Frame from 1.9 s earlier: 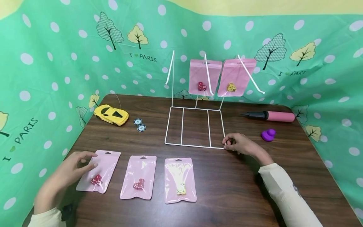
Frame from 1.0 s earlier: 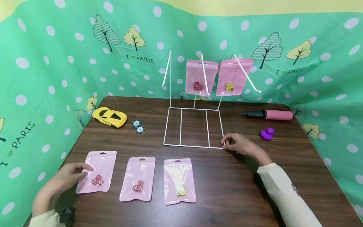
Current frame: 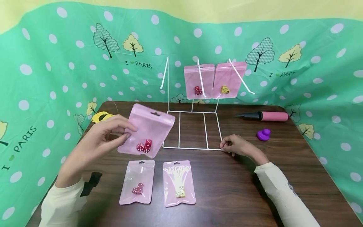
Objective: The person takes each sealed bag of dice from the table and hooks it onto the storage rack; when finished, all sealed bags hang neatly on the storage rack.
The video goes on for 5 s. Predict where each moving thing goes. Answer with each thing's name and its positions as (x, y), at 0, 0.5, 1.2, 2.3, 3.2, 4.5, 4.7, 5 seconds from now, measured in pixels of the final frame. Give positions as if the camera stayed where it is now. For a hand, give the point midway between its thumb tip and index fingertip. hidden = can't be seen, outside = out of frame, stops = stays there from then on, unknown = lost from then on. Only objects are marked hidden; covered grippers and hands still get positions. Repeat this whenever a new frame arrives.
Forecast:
pink bag of red dice: (146, 131) (156, 109) (166, 93) (171, 78) stops
left hand: (136, 135) (147, 112) (159, 97) (153, 95) (130, 178) (141, 183) (135, 184) (131, 184)

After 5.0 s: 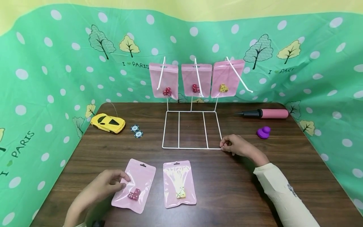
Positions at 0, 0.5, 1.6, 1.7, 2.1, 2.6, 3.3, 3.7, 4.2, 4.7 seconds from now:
pink bag of red dice: (134, 185) (145, 156) (156, 112) (157, 111) (161, 95) (163, 84) stops
left hand: (130, 186) (137, 160) (151, 116) (152, 114) (158, 98) (161, 88) (152, 94) (160, 116) (163, 162) (165, 168)

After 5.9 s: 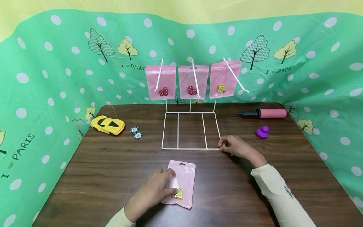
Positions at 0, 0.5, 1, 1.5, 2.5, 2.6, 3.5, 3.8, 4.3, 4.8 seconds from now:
pink bag of yellow dice: (179, 183) (176, 185) (176, 189) (175, 189) (177, 191) (178, 191) (175, 187) (171, 180) (183, 167) (195, 129)
left hand: (181, 186) (176, 184) (174, 185) (174, 187) (170, 188) (169, 189) (172, 181) (171, 182) (176, 170) (187, 137)

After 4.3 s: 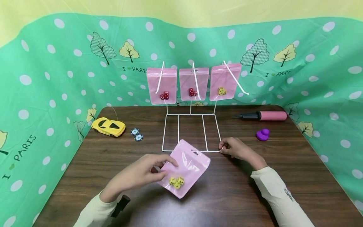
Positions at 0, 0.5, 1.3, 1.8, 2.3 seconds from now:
pink bag of yellow dice: (184, 168) (195, 130) (197, 115) (194, 95) (194, 94)
left hand: (177, 172) (187, 138) (191, 121) (190, 101) (190, 102)

